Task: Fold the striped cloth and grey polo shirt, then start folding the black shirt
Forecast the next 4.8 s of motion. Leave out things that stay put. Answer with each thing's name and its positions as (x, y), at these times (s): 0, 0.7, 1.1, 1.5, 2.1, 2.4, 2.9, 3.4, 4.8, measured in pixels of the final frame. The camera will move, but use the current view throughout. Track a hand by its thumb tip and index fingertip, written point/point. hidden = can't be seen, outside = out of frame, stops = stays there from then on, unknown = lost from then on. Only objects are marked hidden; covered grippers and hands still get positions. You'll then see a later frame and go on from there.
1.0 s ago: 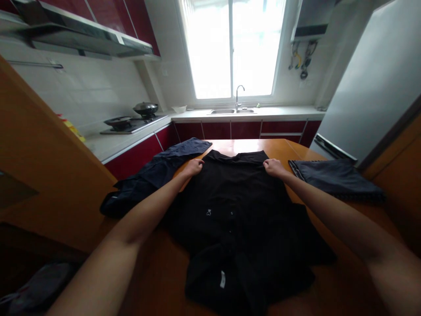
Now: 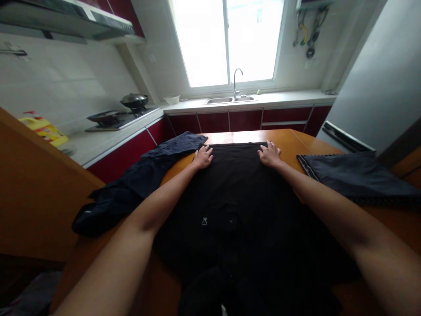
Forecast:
black polo shirt: (240, 219) (237, 225) (238, 230) (244, 235) (247, 245) (248, 271) (247, 236) (241, 231) (241, 236)
left hand: (212, 157)/(212, 150) (152, 250)/(163, 220) (142, 236)/(148, 226) (147, 271)/(160, 244) (194, 307)/(202, 303) outside (162, 241)/(168, 224) (199, 230)/(199, 211) (241, 283)/(252, 245)
right hand: (258, 152)/(260, 148) (335, 242)/(328, 227) (350, 233)/(340, 217) (343, 260)/(334, 240) outside outside (277, 240)/(269, 237) (316, 209)/(314, 203) (266, 253)/(258, 224)

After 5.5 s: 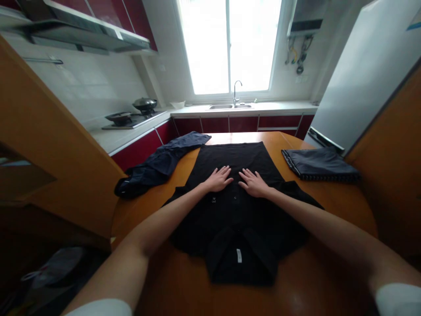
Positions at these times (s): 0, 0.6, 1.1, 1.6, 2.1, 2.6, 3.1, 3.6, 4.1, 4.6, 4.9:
left hand: (231, 178)/(232, 169) (228, 159)/(227, 153) (230, 151)/(230, 147) (227, 154)/(225, 148) (215, 167)/(213, 159) (215, 194)/(211, 182) (230, 208)/(231, 192) (225, 226)/(225, 224) (228, 235)/(230, 228) (228, 238)/(223, 230) (227, 237)/(227, 229)
right hand: (240, 182)/(240, 173) (235, 160)/(235, 154) (233, 152)/(233, 147) (244, 149)/(245, 145) (254, 160)/(254, 156) (260, 185)/(261, 176) (244, 206)/(240, 192) (249, 201)/(242, 199) (247, 202)/(243, 205) stops

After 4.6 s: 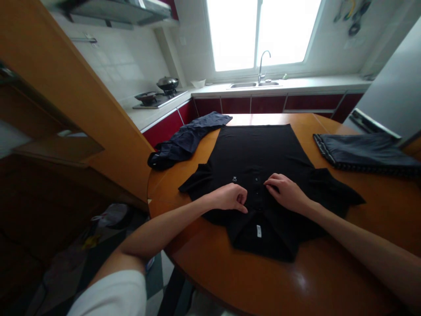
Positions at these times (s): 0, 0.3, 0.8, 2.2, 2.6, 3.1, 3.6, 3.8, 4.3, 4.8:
left hand: (247, 215)/(243, 206) (246, 213)/(247, 207) (247, 211)/(244, 208) (245, 207)/(242, 210) (248, 208)/(243, 209) (247, 208)/(242, 208) (248, 202)/(245, 203) (247, 199)/(248, 201) (248, 206)/(246, 207) (227, 171)/(226, 172)

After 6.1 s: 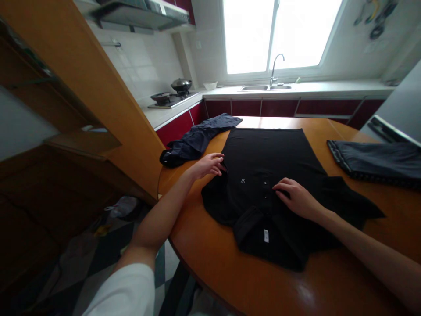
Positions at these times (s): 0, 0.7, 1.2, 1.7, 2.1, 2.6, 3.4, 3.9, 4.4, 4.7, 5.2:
left hand: (224, 159)/(224, 157) (220, 160)/(223, 159) (221, 159)/(224, 158) (224, 161)/(227, 161) (222, 160)/(228, 159) (226, 161)/(226, 163) (237, 174)/(238, 163) (218, 157)/(220, 157) (221, 160)/(219, 163) (228, 164)/(232, 162) (225, 167)/(230, 166)
right hand: (277, 192)/(273, 191) (229, 202)/(226, 197) (238, 180)/(232, 182) (244, 187)/(234, 186) (247, 187)/(234, 185) (247, 188)/(233, 184) (246, 189)/(235, 187) (245, 188)/(235, 185) (244, 186)/(236, 184) (242, 187)/(236, 186) (242, 187)/(234, 187)

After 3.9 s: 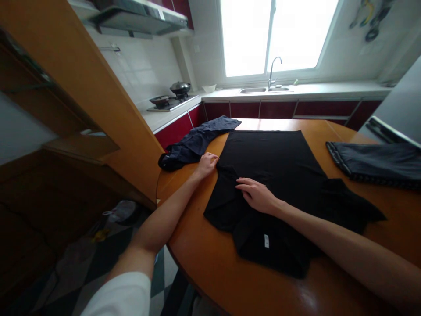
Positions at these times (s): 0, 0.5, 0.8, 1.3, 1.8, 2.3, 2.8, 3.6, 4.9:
left hand: (217, 160)/(219, 159) (220, 163)/(219, 165) (227, 167)/(231, 165) (225, 170)/(229, 168) (226, 168)/(230, 161) (226, 167)/(229, 163) (222, 167)/(228, 162) (227, 164)/(228, 164) (228, 166)/(228, 164)

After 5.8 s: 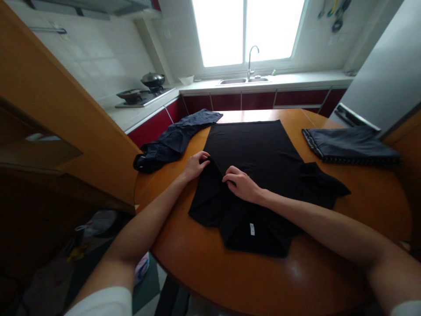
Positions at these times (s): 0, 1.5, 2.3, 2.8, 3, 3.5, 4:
left hand: (210, 161)/(210, 158) (207, 158)/(206, 150) (204, 161)/(202, 161) (221, 171)/(220, 158) (222, 172)/(219, 159) (228, 178)/(227, 164) (196, 157)/(197, 154)
right hand: (229, 182)/(222, 184) (222, 191)/(215, 191) (229, 177)/(224, 180) (238, 173)/(229, 170) (237, 174)/(229, 173) (236, 176)/(229, 177) (234, 177)/(229, 178)

